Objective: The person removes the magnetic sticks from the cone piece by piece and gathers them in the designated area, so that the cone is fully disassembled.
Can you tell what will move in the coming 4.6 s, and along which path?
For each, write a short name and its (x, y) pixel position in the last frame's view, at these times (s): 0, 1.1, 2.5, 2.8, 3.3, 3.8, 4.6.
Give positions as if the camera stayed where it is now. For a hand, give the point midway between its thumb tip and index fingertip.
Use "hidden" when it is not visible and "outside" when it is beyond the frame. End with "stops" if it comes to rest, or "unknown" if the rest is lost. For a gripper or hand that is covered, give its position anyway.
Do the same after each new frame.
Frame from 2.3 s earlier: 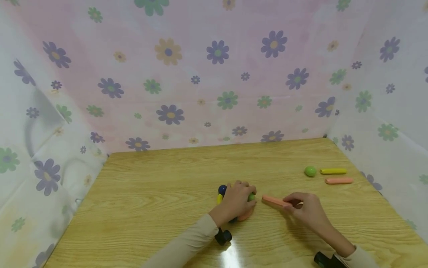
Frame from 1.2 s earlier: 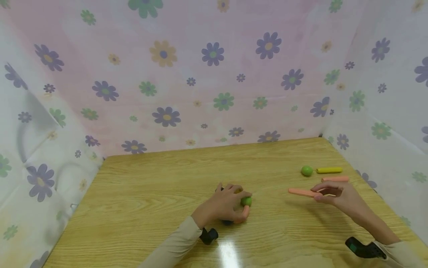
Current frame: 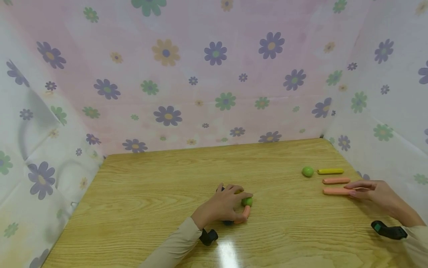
curved pink magnetic stick: (246, 213) (243, 216) (240, 205) (238, 205) (240, 202) (246, 199) (260, 214)
dark blue magnetic ball: (229, 222) (230, 225) (250, 219) (249, 219) (248, 219) (252, 217) (251, 221)
curved yellow magnetic stick: hidden (219, 223) (240, 235) (239, 235) (237, 234) (240, 229) (237, 229)
dark blue magnetic ball: hidden hidden (223, 231) (222, 232) (220, 229) (223, 223) (221, 219)
green magnetic ball: (247, 201) (241, 200) (226, 201) (224, 202) (221, 200) (213, 196) (208, 196)
left hand: (255, 208) (249, 203) (233, 202) (231, 205) (227, 202) (220, 198) (217, 200)
right hand: (352, 192) (343, 182) (242, 205) (235, 204) (239, 202) (245, 198) (263, 213)

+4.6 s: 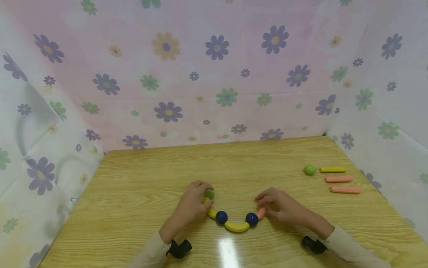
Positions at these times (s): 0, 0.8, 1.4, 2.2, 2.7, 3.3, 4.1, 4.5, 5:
curved pink magnetic stick: (261, 212) (257, 217) (255, 219) (263, 219) (272, 207) (281, 193) (283, 177) stops
dark blue magnetic ball: (252, 219) (245, 220) (241, 220) (238, 216) stops
curved yellow magnetic stick: (237, 227) (235, 225) (234, 224) (232, 221) stops
dark blue magnetic ball: (221, 217) (215, 207) (214, 207) (211, 205) stops
curved yellow magnetic stick: (211, 211) (206, 198) (203, 198) (199, 198) stops
green magnetic ball: (209, 194) (210, 185) (208, 184) (202, 184) stops
left hand: (218, 198) (244, 222) (244, 224) (242, 219) stops
right hand: (264, 212) (261, 218) (261, 221) (270, 221) (282, 210) (290, 195) (291, 178) stops

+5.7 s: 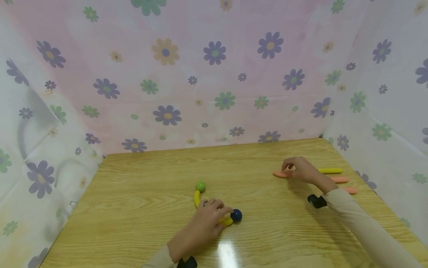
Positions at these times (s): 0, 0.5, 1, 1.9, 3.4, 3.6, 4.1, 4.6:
dark blue magnetic ball: (236, 215) (236, 215) (236, 215) (236, 215) (248, 212) (256, 208) (281, 201) (300, 193)
left hand: (234, 220) (222, 222) stops
right hand: (289, 173) (279, 182) (263, 199) (240, 219) (250, 215) (257, 212) (282, 203) (301, 195)

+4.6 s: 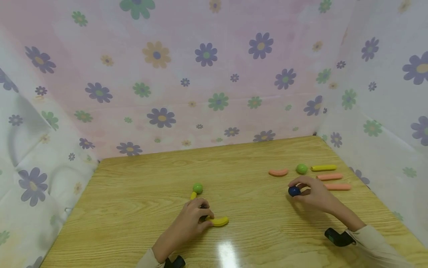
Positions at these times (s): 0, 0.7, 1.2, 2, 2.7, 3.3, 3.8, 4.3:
dark blue magnetic ball: (294, 191) (306, 184) (306, 182) stops
left hand: (218, 225) (218, 225) (218, 224) (217, 224) (211, 218) stops
right hand: (296, 193) (307, 186) (309, 183) (310, 182) (294, 182) (259, 201) (238, 215) (224, 224)

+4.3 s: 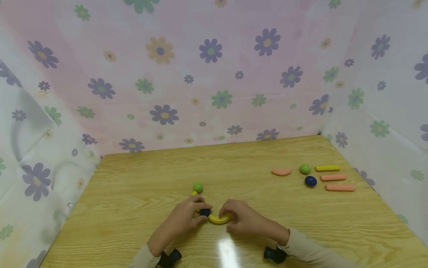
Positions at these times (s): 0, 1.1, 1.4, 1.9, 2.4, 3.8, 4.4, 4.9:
curved yellow magnetic stick: (220, 220) (225, 222) (232, 220) (246, 213) (269, 199) (285, 184) stops
curved yellow magnetic stick: (195, 194) (197, 194) (196, 193) (196, 194) (196, 194) (196, 195) (197, 196) (198, 206)
left hand: (214, 215) (216, 214) (216, 214) (216, 215) (216, 215) (216, 215) (216, 215) (202, 203)
right hand: (226, 223) (231, 226) (240, 224) (255, 215) (278, 201) (294, 183) (290, 181) (265, 194)

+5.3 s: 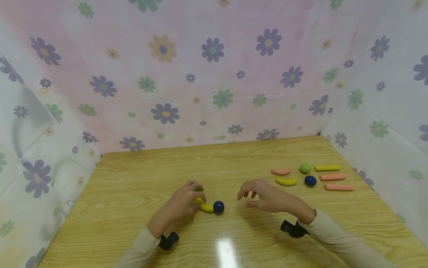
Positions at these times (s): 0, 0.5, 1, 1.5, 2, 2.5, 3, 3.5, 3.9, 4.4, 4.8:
dark blue magnetic ball: (219, 207) (219, 203) (222, 204) (227, 203) (238, 197) (251, 186) (257, 175) (258, 170) stops
left hand: (207, 205) (209, 212) (211, 213) (211, 214) (210, 214) (210, 213) (210, 214) (210, 214) (210, 214) stops
right hand: (245, 204) (228, 204) (222, 207) (227, 207) (239, 201) (251, 189) (258, 177) (259, 173) stops

